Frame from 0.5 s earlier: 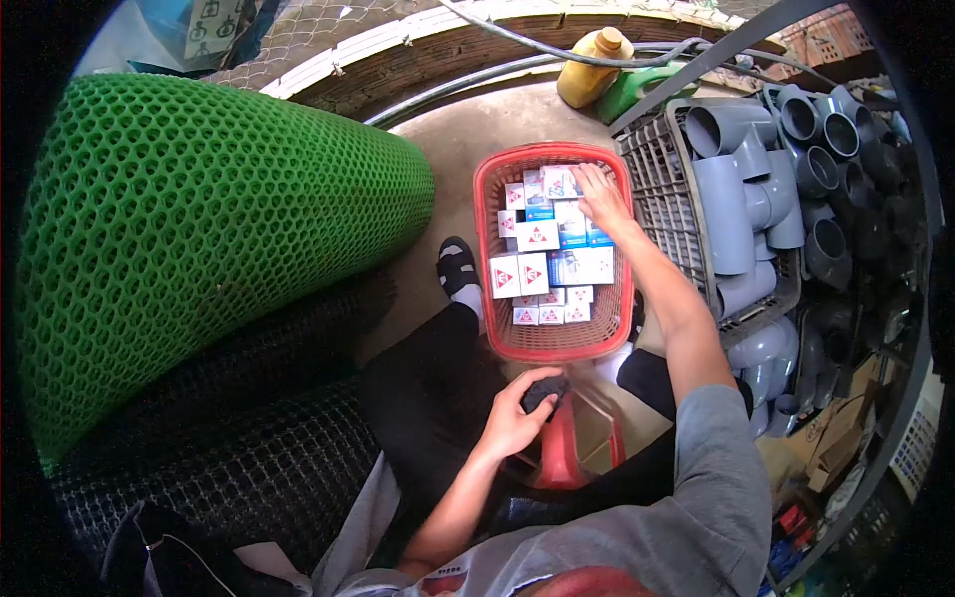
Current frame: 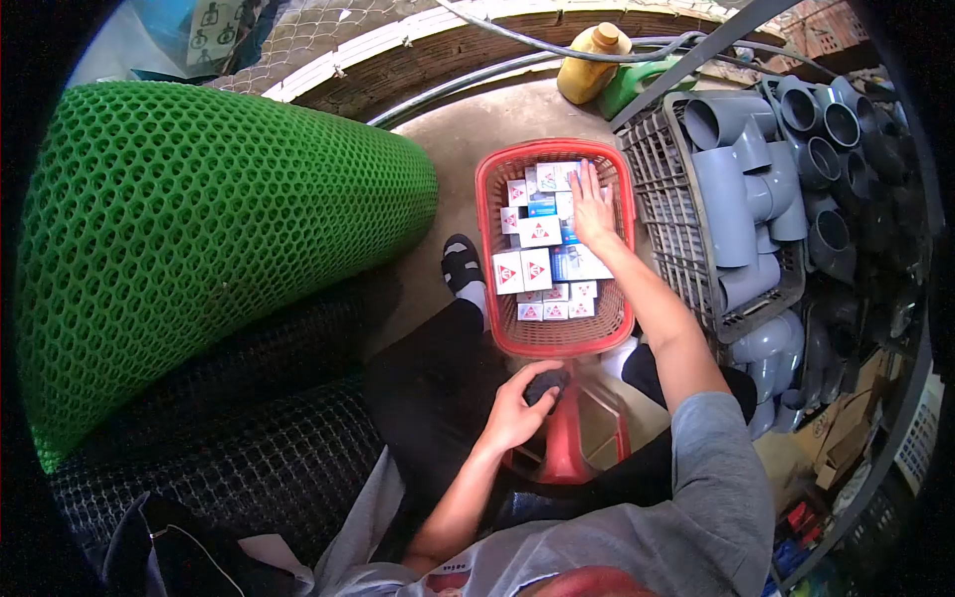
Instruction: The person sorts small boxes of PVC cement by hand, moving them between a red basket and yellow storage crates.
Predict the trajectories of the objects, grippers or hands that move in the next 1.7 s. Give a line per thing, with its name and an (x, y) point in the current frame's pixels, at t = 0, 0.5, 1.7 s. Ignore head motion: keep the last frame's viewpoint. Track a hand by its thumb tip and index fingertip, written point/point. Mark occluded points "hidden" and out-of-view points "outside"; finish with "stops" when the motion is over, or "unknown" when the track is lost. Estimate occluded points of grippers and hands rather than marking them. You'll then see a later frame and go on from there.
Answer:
right hand: (583, 205)/(576, 171) (579, 167)/(592, 161) (563, 217)/(574, 198)

